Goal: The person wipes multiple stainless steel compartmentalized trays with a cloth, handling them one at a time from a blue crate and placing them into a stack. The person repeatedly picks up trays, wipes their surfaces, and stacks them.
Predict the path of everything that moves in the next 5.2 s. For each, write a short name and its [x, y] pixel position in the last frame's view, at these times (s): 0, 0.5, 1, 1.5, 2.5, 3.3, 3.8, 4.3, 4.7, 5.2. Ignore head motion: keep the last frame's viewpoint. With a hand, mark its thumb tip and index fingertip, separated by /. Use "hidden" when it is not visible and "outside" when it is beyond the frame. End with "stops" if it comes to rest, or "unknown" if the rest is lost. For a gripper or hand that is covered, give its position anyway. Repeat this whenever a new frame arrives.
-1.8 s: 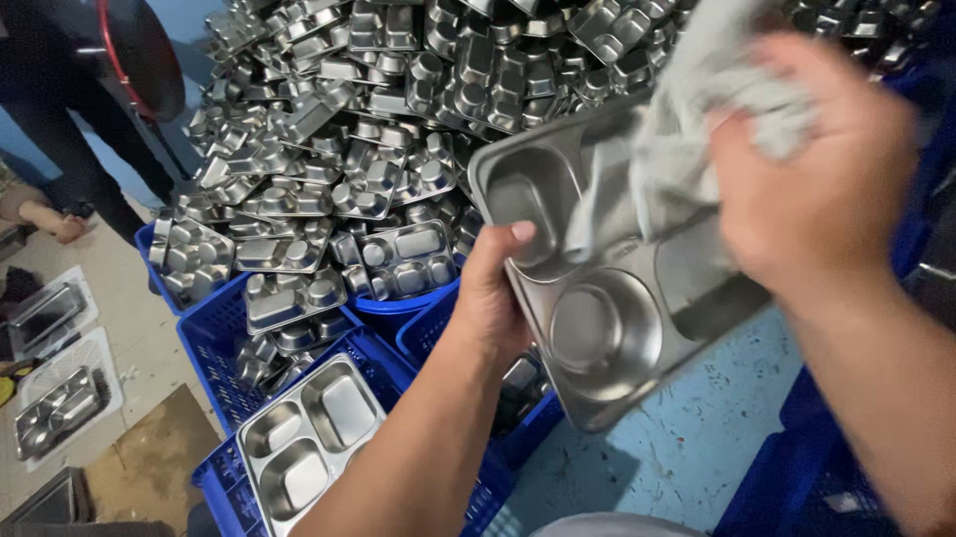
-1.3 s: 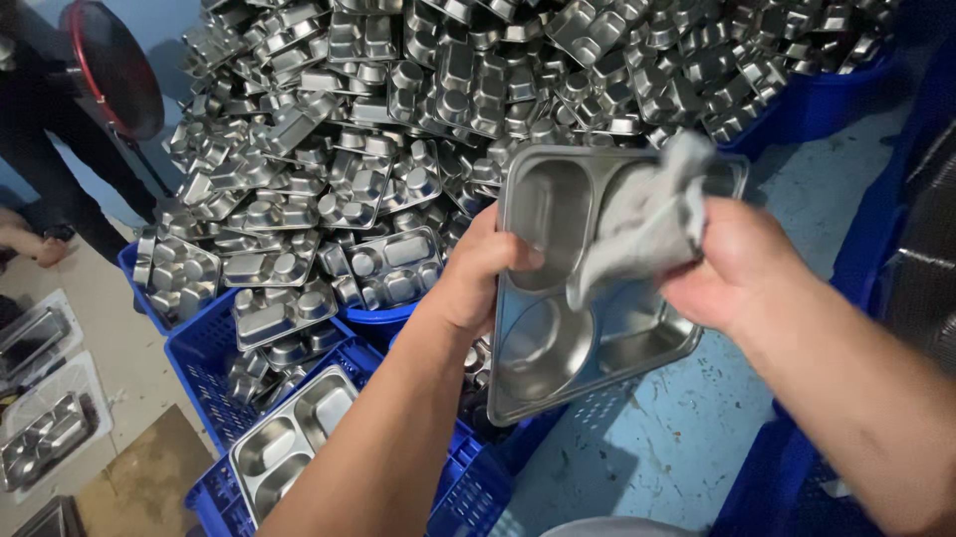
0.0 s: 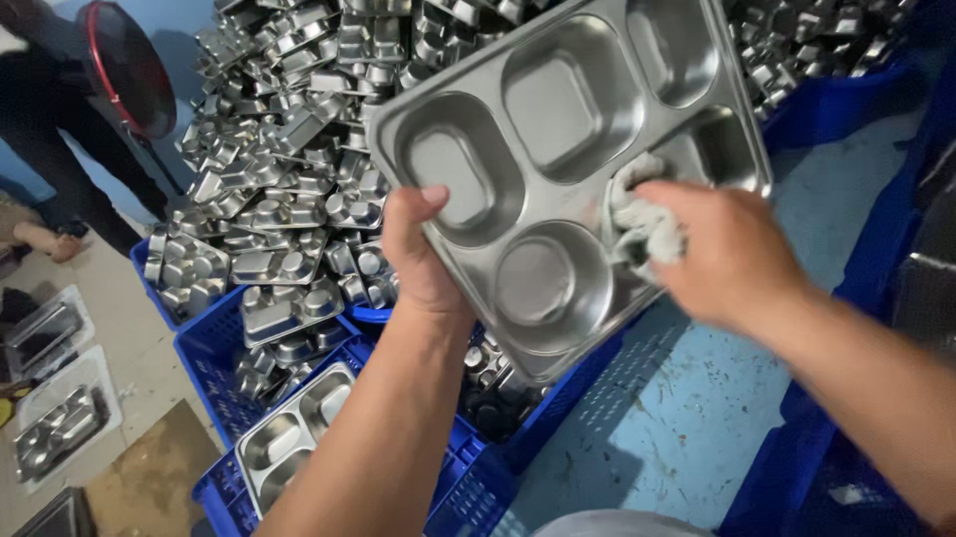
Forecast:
light grey cloth: [639, 224] [674, 258] [751, 149] [685, 151] [459, 335] [576, 331] [693, 271] [648, 311] [610, 356] [627, 350]
steel compartment tray: [575, 186] [605, 187] [680, 225] [594, 278] [367, 429] stops
steel compartment tray: hidden hidden hidden hidden hidden hidden hidden hidden [491, 358] [541, 333]
left hand: [432, 191]/[472, 137] [480, 199]/[515, 156] [610, 217]/[619, 162] [470, 290]/[494, 255] [412, 463]/[430, 490] [590, 313]/[598, 305] [706, 337]/[682, 315] [578, 395]/[572, 399] [493, 351]/[487, 355] [543, 322]/[541, 330]
right hand: [649, 231]/[636, 199] [700, 252]/[676, 203] [722, 201]/[736, 155] [704, 125]/[665, 135] [480, 335]/[461, 325] [670, 319]/[655, 322] [710, 263]/[676, 270] [666, 300]/[644, 308] [640, 347]/[625, 364] [640, 350]/[622, 360]

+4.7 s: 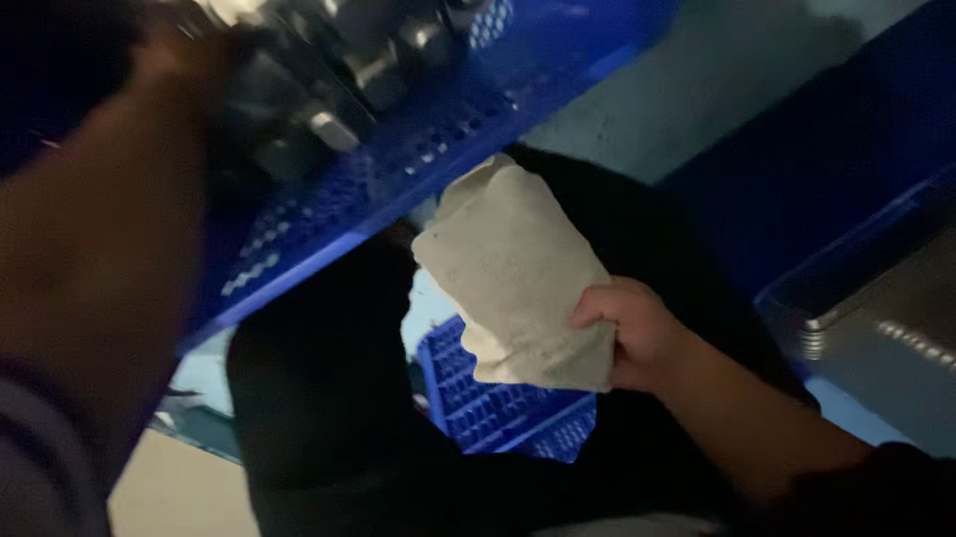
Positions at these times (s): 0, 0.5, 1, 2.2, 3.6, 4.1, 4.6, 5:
light grey cloth: [515, 276] [554, 307] hidden hidden hidden hidden hidden hidden
steel compartment tray: [291, 90] [380, 139] hidden hidden hidden hidden hidden hidden
left hand: [295, 78]/[285, 75] [392, 112]/[386, 120] unknown
right hand: [586, 308]/[539, 297] [580, 340]/[532, 312] unknown

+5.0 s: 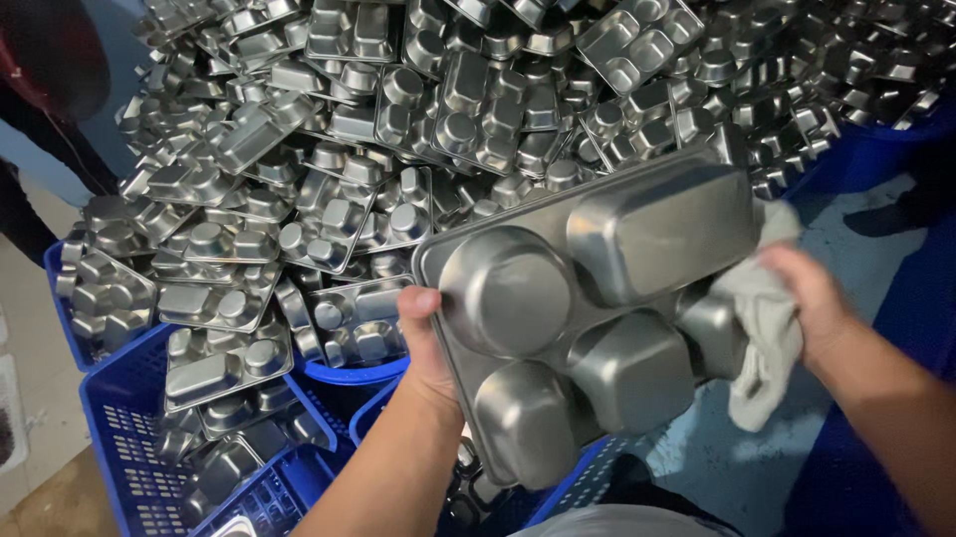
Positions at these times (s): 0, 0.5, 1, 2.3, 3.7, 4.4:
light grey cloth: [765, 321] [681, 249] [806, 324] [664, 388] [595, 245] [682, 251]
steel compartment tray: [590, 306] [599, 325] [583, 296] [596, 197] [589, 260] [590, 289]
left hand: [429, 287]/[515, 239] [566, 355]/[630, 208] [415, 237]/[505, 189] [508, 220]/[533, 210] [527, 250]/[544, 219] [513, 277]/[545, 233]
right hand: [775, 240]/[744, 246] [683, 214]/[710, 186] [656, 212]/[668, 198] [668, 270]/[665, 283] [573, 270]/[599, 230] [643, 241]/[690, 218]

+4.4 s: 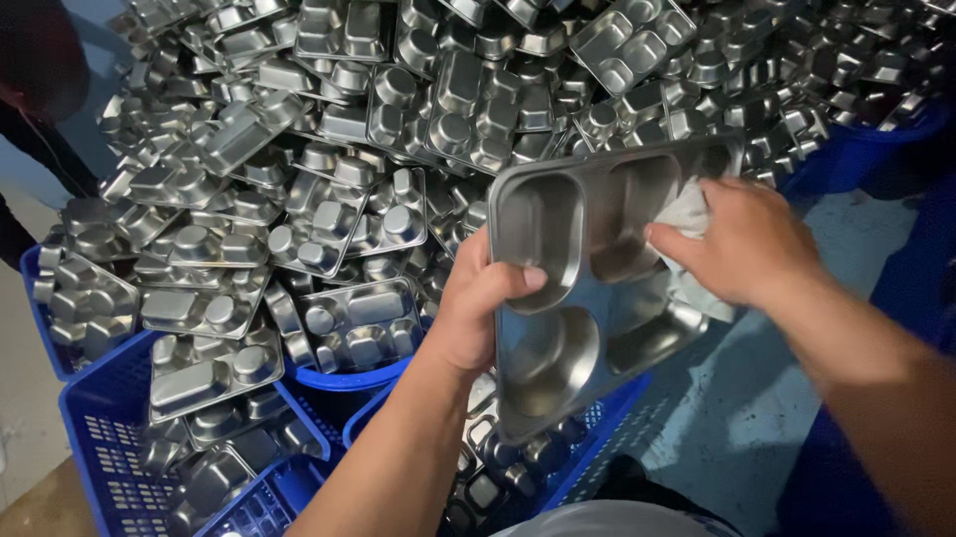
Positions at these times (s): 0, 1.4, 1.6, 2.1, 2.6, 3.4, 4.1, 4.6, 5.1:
light grey cloth: [690, 246] [695, 311] [696, 341] [585, 463] [374, 473] outside [350, 466] [360, 471] outside
steel compartment tray: [605, 283] [584, 227] [577, 248] [551, 250] [351, 291] outside [292, 514] [325, 500] [267, 455]
left hand: [528, 271]/[558, 227] [532, 302]/[545, 236] [559, 309]/[562, 243] [503, 316]/[511, 253] [170, 462]/[227, 371] outside outside outside [201, 530]/outside
right hand: [652, 236]/[698, 213] [657, 282]/[686, 262] [676, 316]/[665, 294] [595, 484]/[593, 418] [364, 406]/[332, 407] outside/[446, 514] [384, 480]/[357, 435] [362, 472]/[345, 450] outside

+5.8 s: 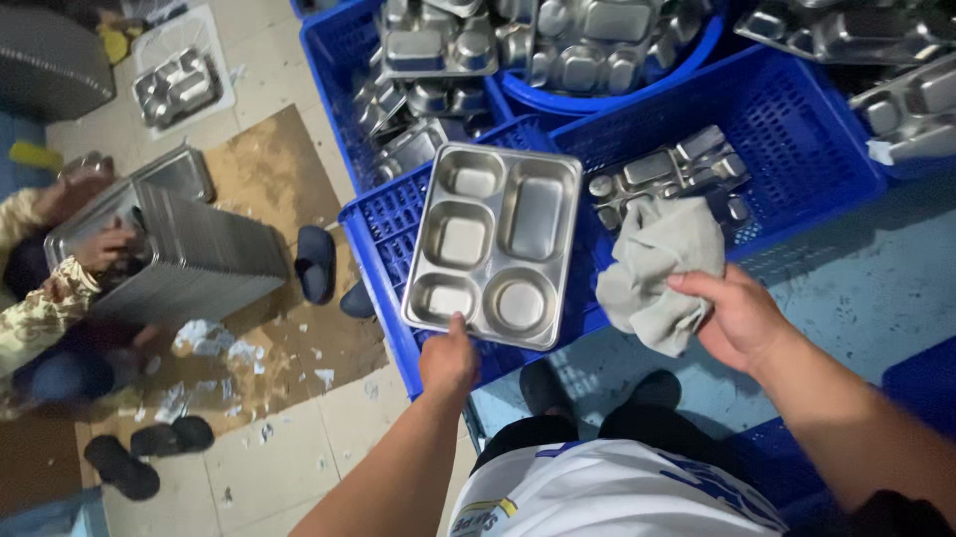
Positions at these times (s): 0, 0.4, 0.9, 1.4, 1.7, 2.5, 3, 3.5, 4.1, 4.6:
light grey cloth: [660, 272] [720, 246] [938, 291] [940, 274] outside [836, 163] [791, 216] [740, 223] [779, 253] [948, 81]
steel compartment tray: [493, 246] [358, 315] stops
steel compartment tray: hidden hidden hidden hidden hidden hidden hidden [600, 185] [652, 203] [932, 26]
left hand: [461, 315]/[476, 357] [652, 204]/[679, 215] [918, 233]/[867, 243] [914, 200]/[895, 207] outside [863, 149]/[858, 154] [731, 198]/[731, 201] [598, 191]/[564, 190] [656, 209]/[639, 215] outside
right hand: [674, 279]/[650, 256] [838, 242]/[744, 226] outside/[944, 265] outside outside [875, 173]/[829, 176] [815, 212]/[783, 214] [786, 230]/[755, 230] [811, 251]/[774, 254] outside/[898, 68]

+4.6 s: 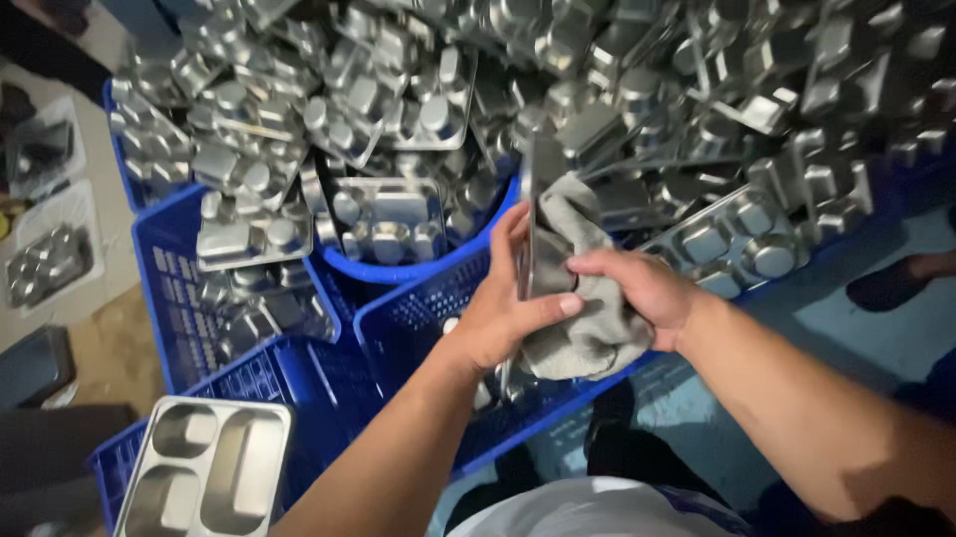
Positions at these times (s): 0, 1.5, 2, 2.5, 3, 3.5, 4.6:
light grey cloth: [586, 291] [490, 252] [525, 95] [586, 184] [684, 150] [757, 159] [787, 164]
steel compartment tray: [538, 261] [460, 91] [457, 72] [470, 81] [573, 112] [622, 140] [687, 172]
left hand: [565, 301]/[528, 211] [365, 47]/[427, 29] [342, 46]/[403, 16] [358, 76]/[401, 39] [444, 105]/[513, 73] [481, 115]/[553, 93] [645, 110]/[689, 95]
right hand: [583, 263]/[553, 274] [498, 291]/[492, 168] [550, 172]/[515, 88] [571, 169]/[557, 160] [654, 105]/[656, 88] [793, 14]/[747, 44] [766, 25]/[738, 34]

